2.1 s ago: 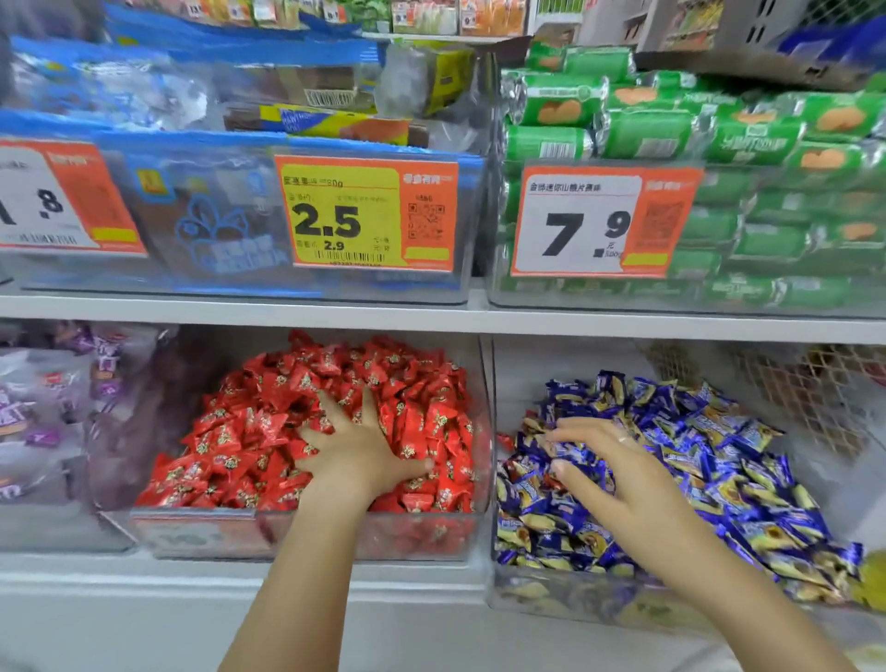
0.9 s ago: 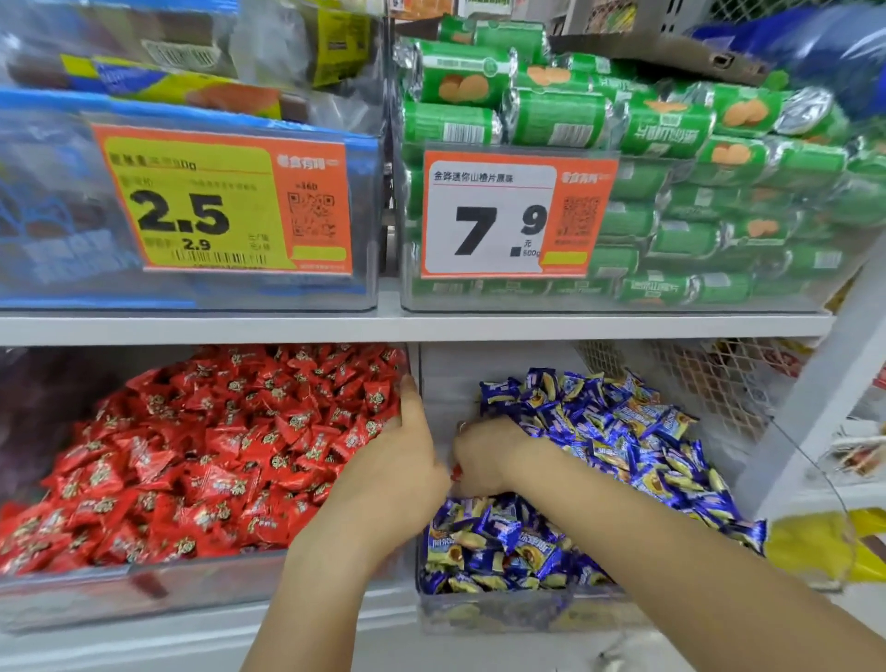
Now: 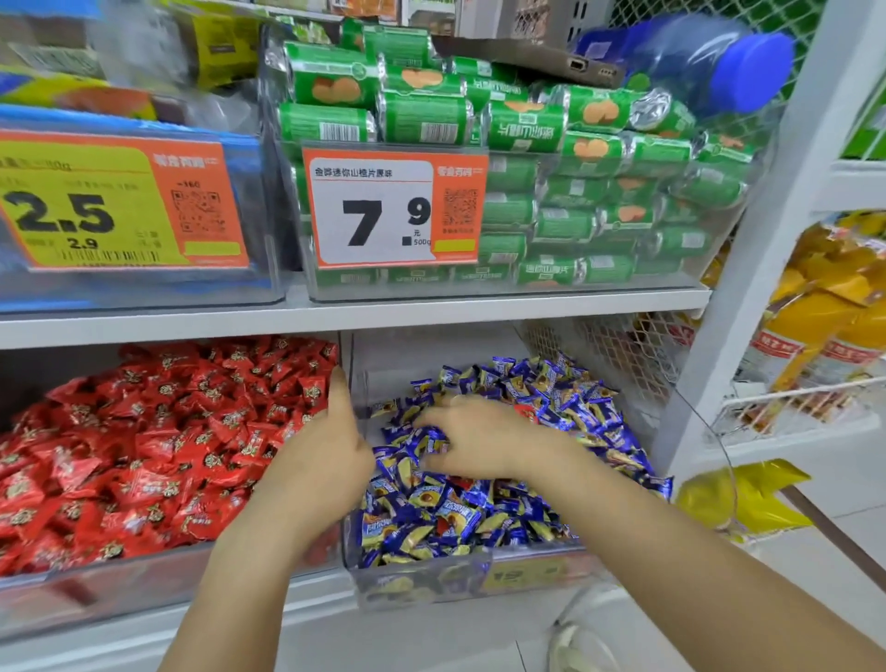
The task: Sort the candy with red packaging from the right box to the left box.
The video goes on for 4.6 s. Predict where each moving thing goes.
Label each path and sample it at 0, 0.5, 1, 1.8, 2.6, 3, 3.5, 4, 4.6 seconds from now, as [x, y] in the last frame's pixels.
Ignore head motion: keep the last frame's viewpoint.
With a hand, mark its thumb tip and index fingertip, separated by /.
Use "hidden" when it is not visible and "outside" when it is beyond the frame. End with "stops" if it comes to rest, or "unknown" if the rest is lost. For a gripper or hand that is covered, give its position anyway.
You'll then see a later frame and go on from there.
clear plastic bin of blue candies: [512, 471] [508, 467] [513, 472] [531, 460] stops
handful of red-wrapped candies: hidden hidden hidden [508, 446] [473, 459] [481, 475] [474, 484] [475, 499] [437, 435]
handful of red-wrapped candies: [551, 448] [551, 448] [551, 448] [573, 440] [536, 454] [516, 463] [565, 445] [502, 509] [567, 424]
left hand: [356, 430]/[336, 357] [356, 434]/[334, 355] [354, 435]/[338, 360] [526, 445]/[517, 418] [471, 462]/[487, 449] [491, 484]/[500, 459] [480, 488]/[501, 477] [475, 514]/[481, 505] [460, 425]/[428, 447]
right hand: [416, 460]/[415, 419] [402, 517]/[393, 444] [511, 469]/[516, 427] [567, 449]/[547, 402] [529, 471]/[518, 425] [500, 472]/[496, 456] [555, 451]/[551, 443] [473, 531]/[485, 507] [540, 401]/[567, 446]

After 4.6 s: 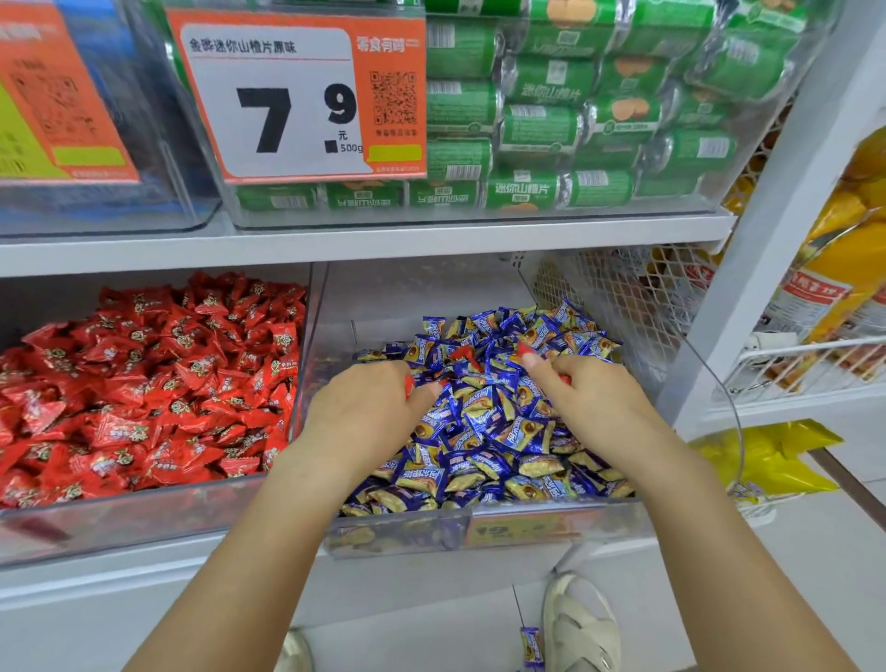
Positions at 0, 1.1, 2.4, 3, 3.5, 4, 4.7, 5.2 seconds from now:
handful of red-wrapped candies: [410, 385] [440, 405] hidden [423, 437] [390, 420] [354, 403] [377, 376] [400, 350]
handful of red-wrapped candies: [561, 377] [522, 371] [526, 398] [484, 361] [473, 391] [460, 369] [486, 348] [542, 371]
left hand: [436, 375]/[400, 398] [469, 408]/[476, 366] [393, 412]/[402, 399] [410, 433]/[409, 413] [398, 370]/[402, 377] [407, 427]/[405, 405] [367, 389]/[369, 360] [411, 335]/[392, 349]
right hand: [526, 351]/[555, 400] [523, 378]/[515, 382] [504, 408]/[521, 395] [478, 360]/[457, 349] [469, 401]/[467, 394] [472, 369]/[446, 357] [471, 341]/[473, 321] [537, 349]/[528, 354]

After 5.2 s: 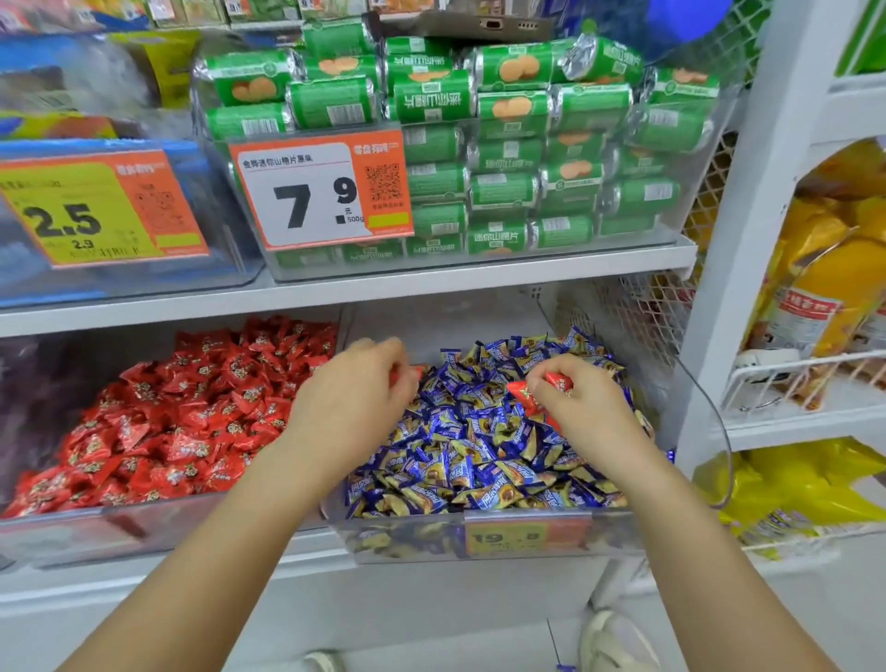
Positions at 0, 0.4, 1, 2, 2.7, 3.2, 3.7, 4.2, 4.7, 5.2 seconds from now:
handful of red-wrapped candies: [407, 374] [178, 400] hidden hidden hidden hidden hidden hidden hidden hidden
handful of red-wrapped candies: [537, 391] [335, 418] hidden hidden hidden hidden hidden hidden hidden hidden
small bunch of red-wrapped candies: hidden hidden hidden hidden [524, 448] [524, 448] [490, 462] [528, 454] hidden hidden
left hand: [417, 361]/[401, 374] [207, 378]/[209, 396] [197, 377]/[215, 365] [521, 466]/[540, 420] [502, 438]/[499, 382] [421, 400]/[450, 418] [410, 435]/[408, 423] [450, 468]/[415, 482] [504, 473]/[499, 428] [436, 414]/[464, 376]
right hand: [531, 371]/[523, 376] [318, 404]/[314, 412] [335, 385]/[327, 377] [664, 400]/[678, 371] [559, 423]/[555, 416] [589, 422]/[569, 415] [501, 461]/[479, 442] [525, 451]/[527, 441] [511, 441]/[510, 427] [602, 386]/[589, 390]

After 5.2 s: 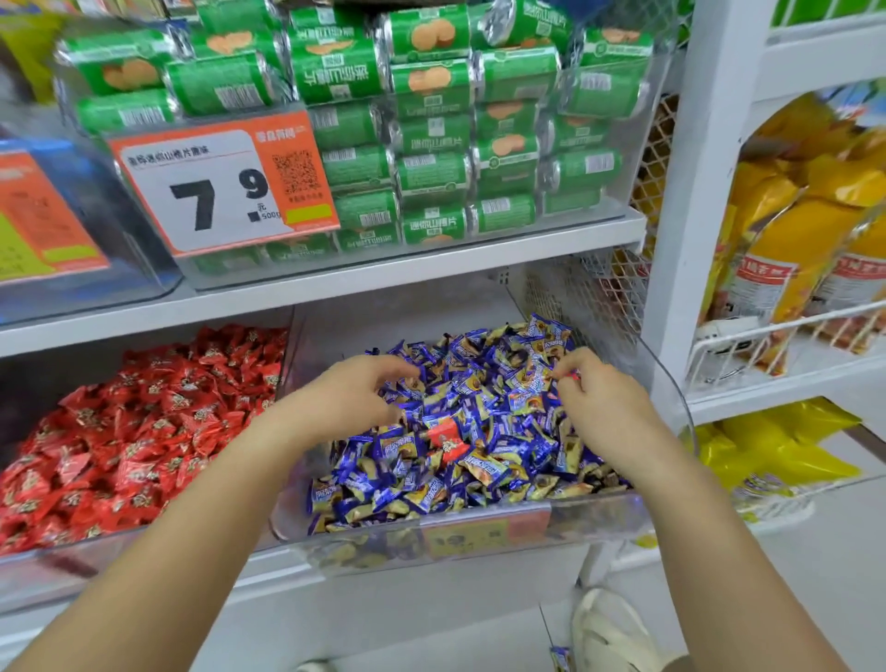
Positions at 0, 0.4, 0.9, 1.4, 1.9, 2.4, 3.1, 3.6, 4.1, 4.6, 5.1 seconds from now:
small bunch of red-wrapped candies: hidden hidden hidden hidden hidden [421, 393] [422, 396] [423, 399] [461, 410] [496, 421] [472, 401]
red-wrapped candy: [447, 438] [441, 449] [417, 435] [392, 420] [387, 412] [353, 410] [392, 408] [399, 432] [388, 437] [439, 459] hidden
left hand: [398, 414]/[425, 372] [450, 455]/[439, 459] [440, 448]/[417, 465] [401, 421]/[372, 422] [396, 413]/[373, 405] [365, 411]/[342, 404] [381, 405]/[405, 379] [386, 433]/[397, 420] [381, 439]/[381, 428] [458, 455]/[451, 480] [387, 417]/[448, 387]
right hand: [565, 371]/[553, 375] [502, 424]/[477, 421] [540, 419]/[530, 403] [473, 462]/[420, 447] [526, 363]/[492, 348] [466, 400]/[468, 398] [536, 345]/[550, 357] [461, 411]/[431, 406] [508, 451]/[519, 445] [518, 399]/[566, 426] [492, 433]/[483, 428]

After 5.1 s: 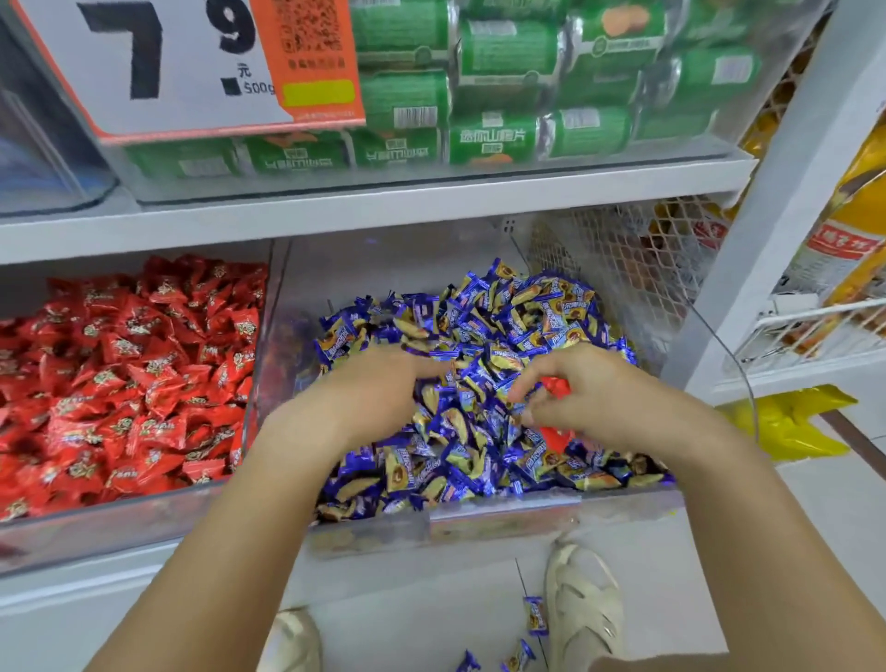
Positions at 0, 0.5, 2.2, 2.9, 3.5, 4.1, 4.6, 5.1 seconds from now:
small bunch of red-wrapped candies: [554, 395] [500, 427] hidden hidden hidden hidden hidden hidden
left hand: [388, 381]/[459, 349] [384, 397]/[449, 395] [92, 359]/[100, 374] [539, 402]/[561, 377] [616, 469]/[655, 438] [468, 408]/[437, 356] [492, 395]/[486, 373] [452, 424]/[434, 396]
right hand: [513, 408]/[505, 402] [502, 424]/[432, 414] [86, 357]/[117, 326] [739, 333]/[730, 326] [700, 361]/[693, 374] [692, 365]/[689, 384] [700, 363]/[687, 366] [587, 401]/[573, 377]

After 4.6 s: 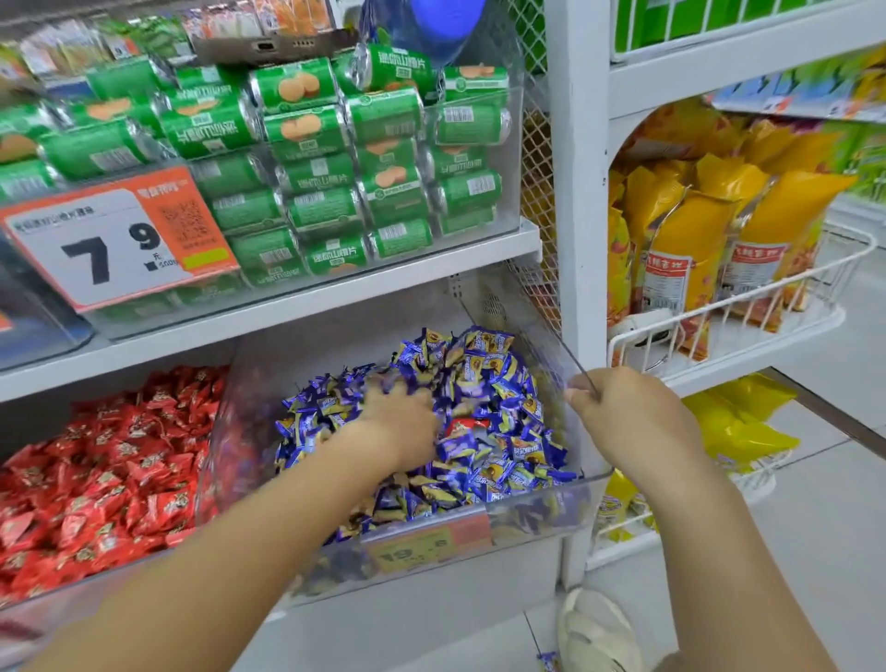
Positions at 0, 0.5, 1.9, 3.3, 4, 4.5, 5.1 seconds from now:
clear plastic bin of blue candies: [415, 443] [397, 449] stops
few red-wrapped candies: hidden hidden [321, 470] [321, 470] [315, 460] [277, 457] [105, 438]
red-wrapped candy: hidden hidden [442, 432] [442, 432] [443, 456] [387, 452] [202, 421]
left hand: [431, 439]/[429, 422] [373, 465]/[375, 448] [338, 460]/[351, 429] [348, 449]/[341, 432] [360, 460]/[369, 442] [351, 465]/[361, 402] [184, 433]/[176, 415]
right hand: [568, 381]/[570, 385] [484, 428]/[480, 411] [469, 414]/[455, 374] [441, 438]/[438, 413] [416, 458]/[432, 455] [360, 449]/[362, 447] [420, 394]/[420, 406]

